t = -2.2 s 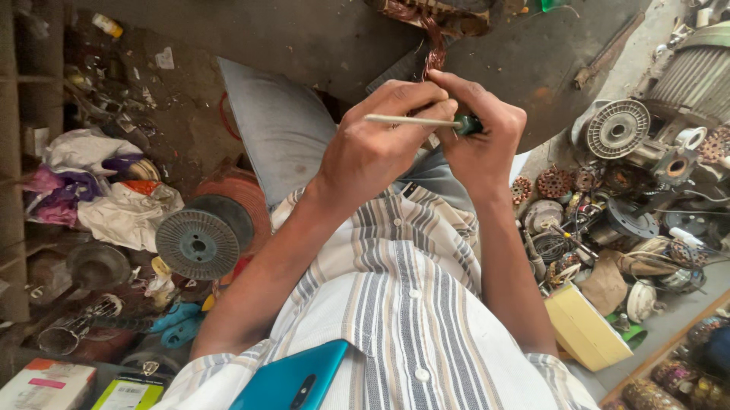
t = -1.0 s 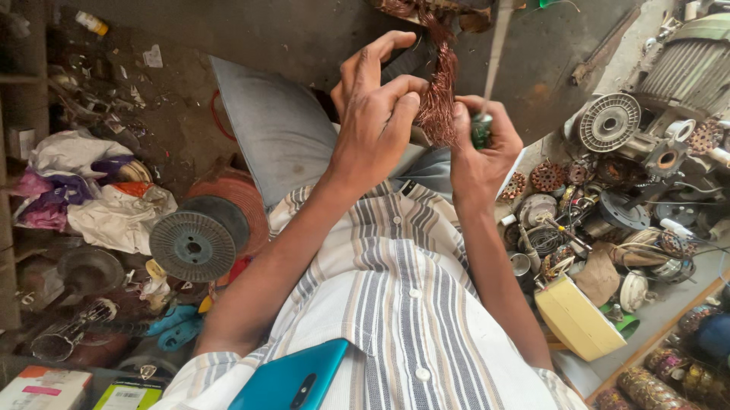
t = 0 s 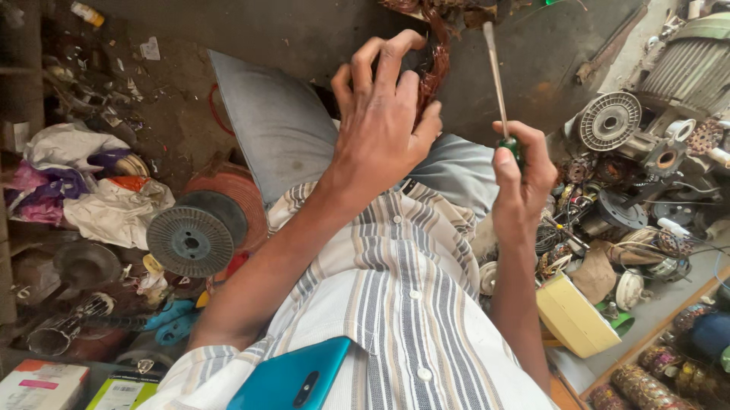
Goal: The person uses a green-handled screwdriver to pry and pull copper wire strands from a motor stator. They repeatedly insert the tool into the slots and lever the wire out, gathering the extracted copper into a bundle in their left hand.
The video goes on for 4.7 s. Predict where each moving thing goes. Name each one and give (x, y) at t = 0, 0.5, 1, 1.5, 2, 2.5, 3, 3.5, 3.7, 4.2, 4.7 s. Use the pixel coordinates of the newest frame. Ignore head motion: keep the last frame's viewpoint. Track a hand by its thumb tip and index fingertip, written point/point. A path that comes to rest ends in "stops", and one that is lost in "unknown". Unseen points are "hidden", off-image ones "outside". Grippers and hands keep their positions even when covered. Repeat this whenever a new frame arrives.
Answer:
green-handled screwdriver: (503, 120) (533, 115) (530, 106) (534, 107) (536, 106) (532, 95) (509, 99) (539, 126) (558, 139) (539, 145) (627, 158)
copper wire bundle: (433, 77) (421, 103) stops
left hand: (435, 111)/(413, 96) (413, 79)/(401, 63) (418, 48)/(418, 24) (406, 47)/(423, 12) (407, 51)/(432, 16) (412, 50)/(422, 25) (410, 42)/(410, 30) (452, 23)/(418, 29) (435, 19)/(411, 26) (436, 1)/(429, 11) (447, 98)/(445, 89)
right hand: (502, 147)/(501, 128) (540, 137)/(562, 125) (549, 113)/(561, 114) (552, 110)/(563, 113) (558, 112)/(565, 115) (555, 106)/(560, 108) (546, 118)/(536, 105) (553, 146)/(573, 134) (564, 157)/(590, 151) (546, 164)/(566, 155) (633, 209)/(622, 185)

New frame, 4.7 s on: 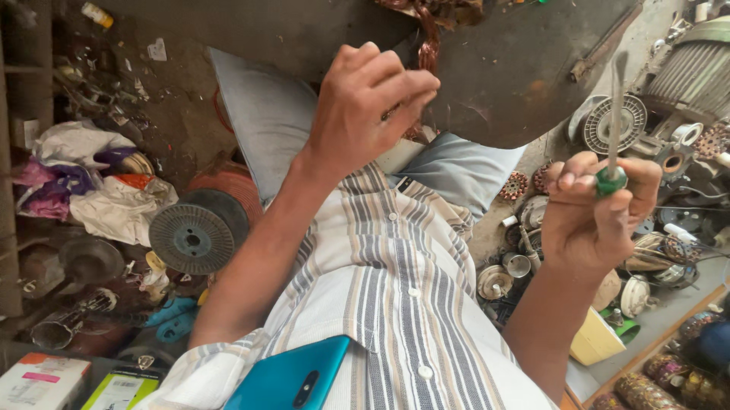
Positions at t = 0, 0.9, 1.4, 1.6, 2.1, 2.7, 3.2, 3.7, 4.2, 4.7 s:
green-handled screwdriver: (613, 154) (523, 119) (482, 111) (507, 93) (489, 97) (493, 118) (518, 118) (494, 114) (492, 88) (494, 83)
copper wire bundle: (428, 59) (428, 59) (428, 59) (428, 59) (428, 59) (428, 59) (416, 69) (414, 71) (414, 95) (422, 83)
left hand: (430, 94)/(428, 85) (376, 40)/(379, 23) (407, 39)/(389, 18) (408, 38)/(393, 16) (405, 35)/(392, 25) (422, 28)/(410, 17) (423, 111)/(426, 89) (417, 117)/(431, 90) (380, 59)/(399, 21) (421, 149)/(452, 112)
right hand: (618, 205)/(608, 181) (535, 143)/(566, 134) (488, 119)/(513, 122) (533, 98)/(547, 112) (502, 111)/(504, 111) (512, 129)/(510, 131) (535, 137)/(534, 137) (504, 135)/(523, 122) (497, 115)/(516, 91) (503, 98)/(518, 77)

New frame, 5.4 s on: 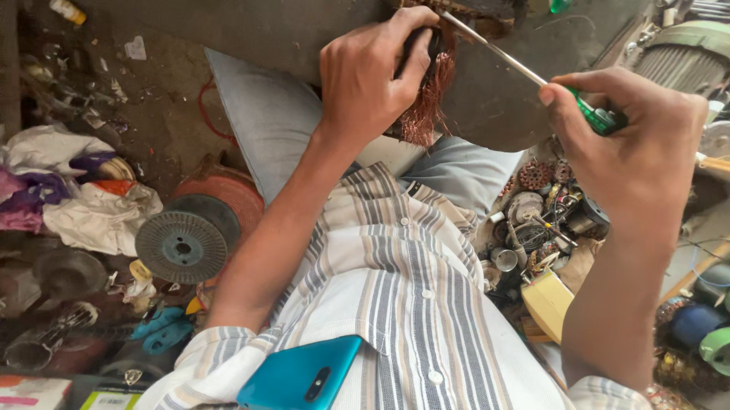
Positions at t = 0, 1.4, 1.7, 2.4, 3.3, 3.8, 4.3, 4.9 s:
green-handled screwdriver: (538, 81) (526, 120) (517, 94) (532, 71) (505, 90) (500, 82) (527, 97) (507, 120)
copper wire bundle: (431, 97) (442, 68) (428, 93) stops
left hand: (426, 33)/(429, 17) (440, 122)/(440, 109) (407, 71)/(428, 40) (415, 49)/(432, 18) (414, 53)/(430, 21) (412, 47)/(430, 25) (429, 22)/(421, 20) (446, 11)/(430, 22)
right hand: (550, 83)/(559, 83) (530, 139)/(551, 132) (520, 116)/(536, 106) (537, 77)/(542, 67) (514, 106)/(520, 93) (516, 88)/(523, 93) (543, 112)/(551, 111) (522, 135)/(529, 131)

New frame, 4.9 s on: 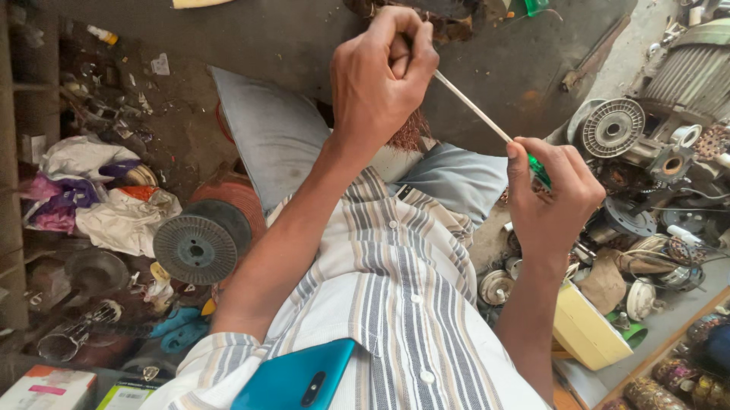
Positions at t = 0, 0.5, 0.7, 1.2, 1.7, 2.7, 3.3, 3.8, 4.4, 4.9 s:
green-handled screwdriver: (500, 132) (513, 134) (530, 135) (506, 100) (492, 86) (493, 115) (500, 99) (485, 131) (503, 149) (513, 150)
copper wire bundle: (413, 128) (413, 128) (420, 83) (413, 107) (413, 107) (413, 107) (427, 93) (419, 110) stops
left hand: (431, 32)/(416, 42) (430, 69)/(432, 49) (425, 120)/(426, 109) (390, 67)/(414, 65) (409, 54)/(417, 34) (424, 29)/(420, 32) (409, 133)/(426, 101) (373, 71)/(389, 48) (436, 43)/(420, 48) (431, 34)/(419, 48)
right hand: (515, 147)/(523, 143) (529, 150)/(536, 148) (543, 152)/(552, 151) (522, 122)/(526, 103) (513, 112)/(511, 95) (514, 145)/(518, 128) (523, 134)/(528, 116) (501, 143)/(500, 132) (520, 165)/(523, 153) (528, 165)/(532, 155)

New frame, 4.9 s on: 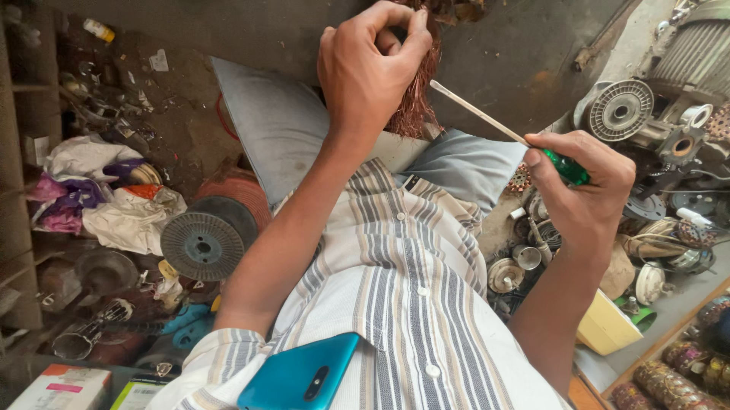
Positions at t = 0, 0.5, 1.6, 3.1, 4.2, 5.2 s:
green-handled screwdriver: (514, 137) (527, 122) (515, 90) (485, 85) (495, 76) (486, 113)
copper wire bundle: (416, 97) (424, 90) (403, 109) stops
left hand: (425, 19)/(413, 34) (421, 89)/(425, 68) (408, 37)/(378, 47) (413, 33)/(390, 39) (400, 36)/(393, 28) (417, 38)/(395, 33)
right hand: (531, 151)/(535, 142) (542, 136)/(547, 123) (528, 121)/(583, 125) (488, 110)/(507, 91) (505, 94)/(524, 84) (506, 122)/(510, 117)

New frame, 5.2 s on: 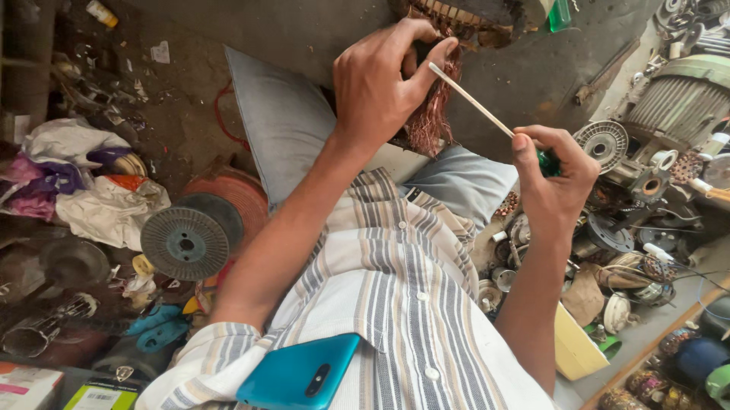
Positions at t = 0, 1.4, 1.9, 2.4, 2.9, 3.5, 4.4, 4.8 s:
green-handled screwdriver: (500, 125) (545, 134) (524, 133) (544, 129) (543, 87) (551, 91) (519, 76) (515, 97)
copper wire bundle: (435, 108) (435, 108) (439, 67) (430, 101) stops
left hand: (451, 46)/(430, 39) (463, 89)/(465, 72) (441, 135)/(455, 102) (386, 72)/(419, 58) (431, 32)/(401, 50) (437, 31)/(402, 51) (446, 33)/(405, 54) (442, 35)/(406, 55)
right hand: (518, 134)/(522, 131) (562, 150)/(566, 145) (540, 162)/(552, 142) (556, 149)/(609, 150) (564, 106)/(623, 102) (595, 105)/(608, 109) (570, 94)/(566, 104) (542, 133)/(569, 131)

